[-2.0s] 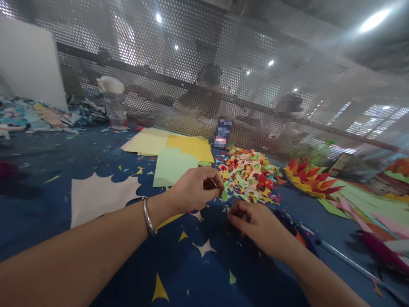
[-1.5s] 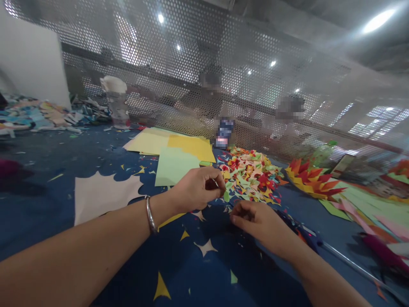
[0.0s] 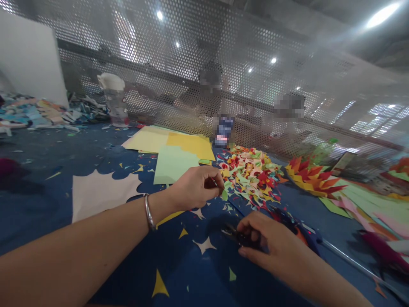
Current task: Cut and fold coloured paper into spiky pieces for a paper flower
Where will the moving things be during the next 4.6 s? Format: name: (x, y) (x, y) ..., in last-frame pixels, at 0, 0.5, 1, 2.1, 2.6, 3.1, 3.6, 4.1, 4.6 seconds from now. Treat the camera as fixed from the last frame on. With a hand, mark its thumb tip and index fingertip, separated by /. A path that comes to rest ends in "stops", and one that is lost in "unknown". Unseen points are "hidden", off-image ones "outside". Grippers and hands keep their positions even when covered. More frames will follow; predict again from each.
small folded green paper piece: (224, 195) (225, 195) (225, 194) (222, 196) (223, 208) (227, 209) (227, 209) (227, 202) (230, 203)
small black thread snips: (242, 238) (245, 226) (245, 249) stops
left hand: (220, 192)/(220, 191) (219, 193)/(221, 191) (219, 192)/(221, 190) (214, 193)/(220, 193) (216, 202)/(224, 206) (216, 204)/(225, 209) (217, 206)/(224, 211) (220, 200)/(224, 198) (227, 204)/(226, 200)
right hand: (244, 247)/(241, 236) (255, 230)/(257, 239) (242, 233)/(243, 245) (239, 210)/(242, 217) (233, 216)/(235, 222) (233, 218)/(234, 222) (232, 217)/(234, 222) (241, 202)/(239, 200) (240, 205)/(236, 201)

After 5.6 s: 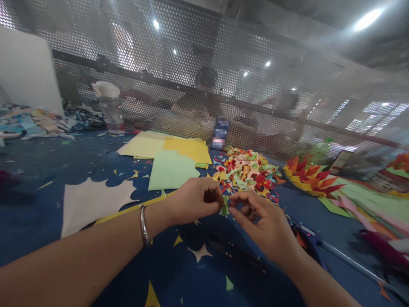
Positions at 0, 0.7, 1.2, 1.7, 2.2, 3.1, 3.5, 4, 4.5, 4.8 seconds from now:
small folded green paper piece: (225, 206) (226, 202) (227, 205) (226, 207) (227, 206) (233, 198) (253, 171) (257, 158) hidden hidden
left hand: (217, 205)/(221, 206) (222, 200)/(220, 199) (219, 203)/(224, 204) (217, 204)/(223, 207) (218, 203)/(222, 206) (227, 199)/(222, 200) (212, 173)/(205, 182) (204, 168)/(198, 176) (194, 168)/(189, 174) (178, 179)/(179, 182)
right hand: (233, 210)/(231, 202) (235, 206)/(233, 199) (237, 206)/(234, 203) (236, 208)/(232, 206) (237, 208)/(234, 201) (238, 201)/(237, 207) (257, 172)/(257, 177) (261, 157)/(262, 162) (243, 182)/(245, 189) (221, 222)/(223, 226)

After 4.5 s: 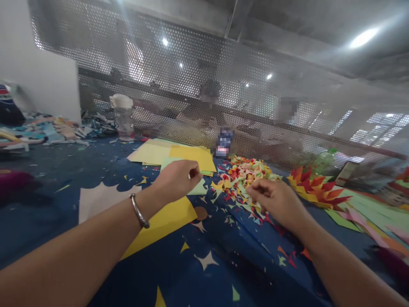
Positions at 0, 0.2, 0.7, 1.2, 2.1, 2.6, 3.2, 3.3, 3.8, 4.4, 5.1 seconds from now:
light green paper sheet with scalloped edge: (185, 177) (185, 177) (182, 179) (183, 175) (219, 179) (229, 188) (228, 185) (228, 181) (247, 171) (231, 196) (188, 136)
left hand: (201, 176)/(196, 181) (186, 186)/(186, 189) (180, 178)/(169, 163) (178, 179)/(168, 160) (198, 170)/(196, 167) (203, 176)/(203, 171) (209, 167)/(209, 161) (208, 164)/(208, 157) (218, 169)/(218, 157) (200, 189)/(194, 192) (185, 146)/(185, 150)
right hand: (248, 191)/(250, 198) (227, 230)/(229, 235) (230, 259)/(240, 254) (230, 261)/(240, 254) (244, 194)/(238, 194) (241, 198)/(239, 205) (241, 200)/(244, 208) (244, 197)/(248, 204) (247, 194)/(243, 192) (239, 211)/(237, 216) (180, 196)/(184, 187)

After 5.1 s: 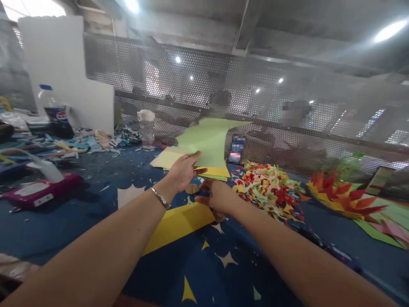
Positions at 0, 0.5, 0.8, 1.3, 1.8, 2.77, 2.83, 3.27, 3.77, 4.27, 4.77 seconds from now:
light green paper sheet with scalloped edge: (208, 143) (208, 152) (242, 150) (239, 162) (239, 162) (241, 184) (240, 184) (236, 181) (234, 175) (236, 181) (231, 178)
brown round cardboard template: (192, 188) (208, 187) (231, 185) (236, 190) (237, 191) (236, 187) (235, 188) (233, 185) stops
small black thread snips: (261, 263) (261, 263) (261, 263) (261, 263) (261, 263) (261, 263) (261, 263) (261, 263) (261, 263) (265, 258) (254, 247)
left hand: (203, 152)/(203, 156) (207, 158)/(208, 161) (228, 176)/(235, 179) (233, 182)/(242, 185) (233, 183)/(241, 185) (240, 188)/(240, 191) (240, 188)/(239, 191) (239, 185)/(239, 187) (235, 180)/(234, 186) (239, 185)/(240, 188) (237, 184)/(235, 182)
right hand: (199, 198)/(202, 190) (207, 195)/(208, 180) (234, 195)/(232, 176) (240, 200)/(235, 181) (241, 202)/(235, 182) (284, 249)/(278, 242) (285, 251)/(279, 244) (347, 293)/(343, 277) outside/(371, 284) (270, 270)/(260, 258) (264, 257)/(257, 248)

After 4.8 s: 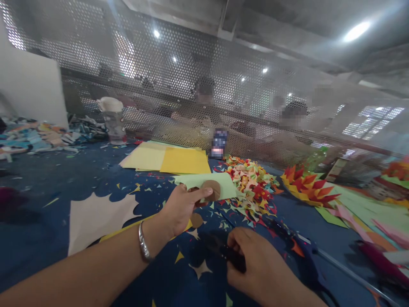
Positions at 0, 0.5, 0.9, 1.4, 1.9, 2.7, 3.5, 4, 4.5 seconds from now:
light green paper sheet with scalloped edge: (208, 184) (203, 178) (201, 176) (201, 176) (204, 179) (206, 179) (210, 181) (213, 182) (216, 179)
brown round cardboard template: (210, 190) (206, 184) (205, 182) (207, 183) (211, 186) (213, 187) (216, 190) stops
small black thread snips: (229, 253) (222, 237) (235, 216) (225, 202) (227, 200) stops
left hand: (213, 191)/(211, 187) (209, 184)/(207, 182) (209, 182)/(206, 178) (211, 184)/(208, 178) (215, 186)/(213, 185) (216, 187)/(212, 187) (220, 189)/(209, 194) (219, 188)/(217, 185) (223, 188)/(215, 177)
right hand: (238, 262)/(231, 254) (222, 245)/(223, 234) (228, 221)/(232, 227) (225, 197)/(217, 208) (227, 197)/(221, 212) (226, 196)/(224, 212) (229, 198)/(227, 214) (229, 199)/(228, 216) (229, 200)/(229, 217)

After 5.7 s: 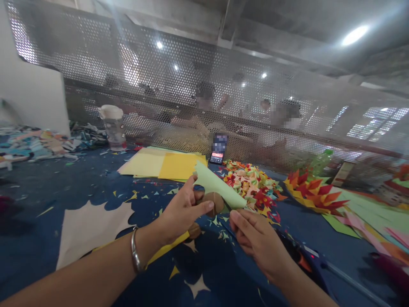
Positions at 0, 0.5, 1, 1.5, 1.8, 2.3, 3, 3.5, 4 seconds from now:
light green paper sheet with scalloped edge: (219, 188) (219, 191) (220, 195) (219, 202) (219, 203) (221, 208) (223, 209) (223, 205) (222, 204)
brown round cardboard template: (213, 203) (214, 207) (213, 212) (211, 216) (211, 219) (210, 225) (214, 227) (213, 206) (212, 204)
small black thread snips: (232, 212) (232, 214) (232, 216) (230, 219) (229, 221) (229, 225) (234, 220) (235, 209) (231, 214)
left hand: (218, 201)/(212, 175) (217, 206)/(209, 178) (217, 212)/(211, 179) (214, 217)/(215, 187) (214, 220)/(214, 188) (212, 228)/(217, 194) (219, 230)/(220, 195) (223, 210)/(218, 205) (221, 208)/(218, 206)
right hand: (231, 211)/(236, 230) (231, 212)/(238, 232) (230, 215)/(239, 235) (231, 220)/(242, 239) (231, 222)/(241, 242) (231, 227)/(241, 247) (223, 226)/(226, 228) (235, 214)/(233, 226) (234, 214)/(234, 235)

